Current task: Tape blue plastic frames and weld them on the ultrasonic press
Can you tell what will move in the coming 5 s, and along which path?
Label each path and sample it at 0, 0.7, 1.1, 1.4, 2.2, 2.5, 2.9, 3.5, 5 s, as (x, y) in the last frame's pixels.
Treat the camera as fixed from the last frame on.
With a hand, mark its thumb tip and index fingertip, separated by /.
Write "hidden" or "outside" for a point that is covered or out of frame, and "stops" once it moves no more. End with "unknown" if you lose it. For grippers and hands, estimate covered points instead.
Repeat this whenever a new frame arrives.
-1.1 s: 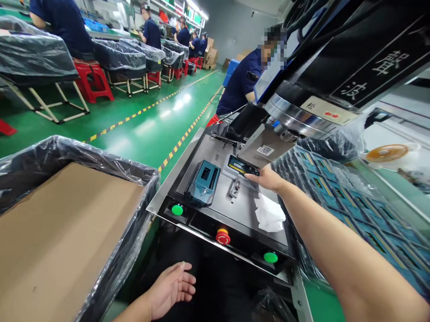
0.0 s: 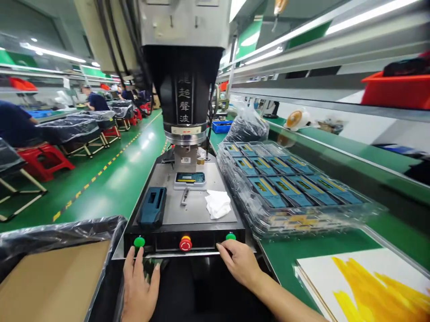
blue plastic frame with yellow tape: (190, 178) (190, 178) (190, 178) (190, 178) (190, 178) (190, 178) (189, 177) (185, 199) (199, 289)
left hand: (156, 265)/(143, 246) (179, 270)/(169, 255) (190, 300)/(192, 286) (190, 301)/(193, 285) (185, 298)/(190, 288) (182, 299)/(188, 289) (181, 296)/(187, 287) (180, 297)/(183, 288) (203, 287)/(185, 261)
right hand: (220, 243)/(224, 256) (224, 245)/(226, 256) (221, 243)/(227, 257) (218, 243)/(226, 257) (200, 198)/(201, 198) (191, 183)/(192, 181) (189, 180)/(190, 183) (190, 208)/(189, 209) (206, 277)/(197, 274)

